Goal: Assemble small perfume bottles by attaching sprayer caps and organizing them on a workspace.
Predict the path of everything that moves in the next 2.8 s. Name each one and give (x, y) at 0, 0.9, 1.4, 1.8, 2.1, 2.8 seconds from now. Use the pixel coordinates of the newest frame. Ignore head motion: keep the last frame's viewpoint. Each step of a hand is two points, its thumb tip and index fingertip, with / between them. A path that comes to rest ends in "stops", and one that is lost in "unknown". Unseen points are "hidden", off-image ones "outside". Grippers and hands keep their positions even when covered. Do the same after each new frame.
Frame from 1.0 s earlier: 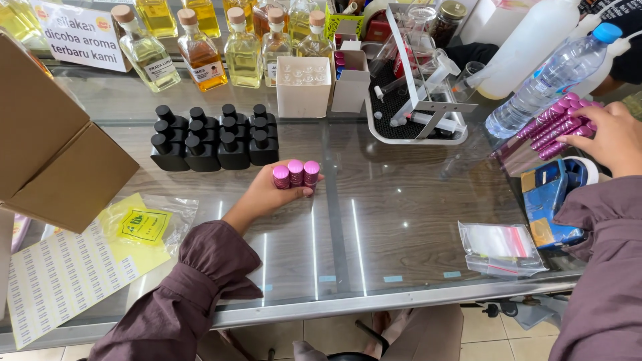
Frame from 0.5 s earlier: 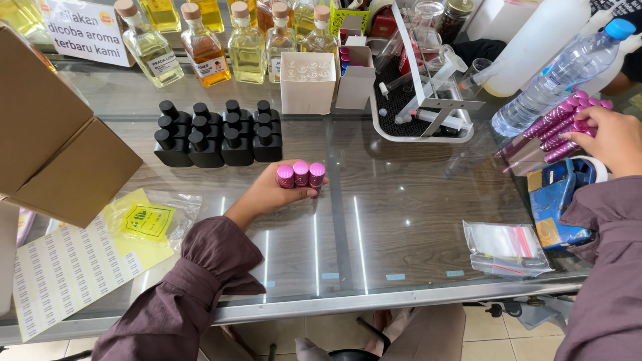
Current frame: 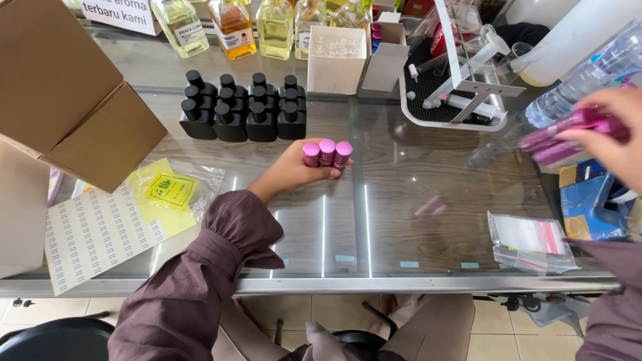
pair of pink perfume bottles: (567, 138) (362, 165) (369, 165) stops
left hand: (344, 178)/(339, 165) (340, 180)/(338, 164) (308, 144)/(305, 122) (273, 124)/(277, 130) (271, 122)/(277, 129) (277, 122)/(279, 126)
right hand: (560, 143)/(577, 111) (356, 170)/(356, 139) (493, 173)/(491, 148) (640, 128)/outside (628, 127)/outside (632, 119)/outside

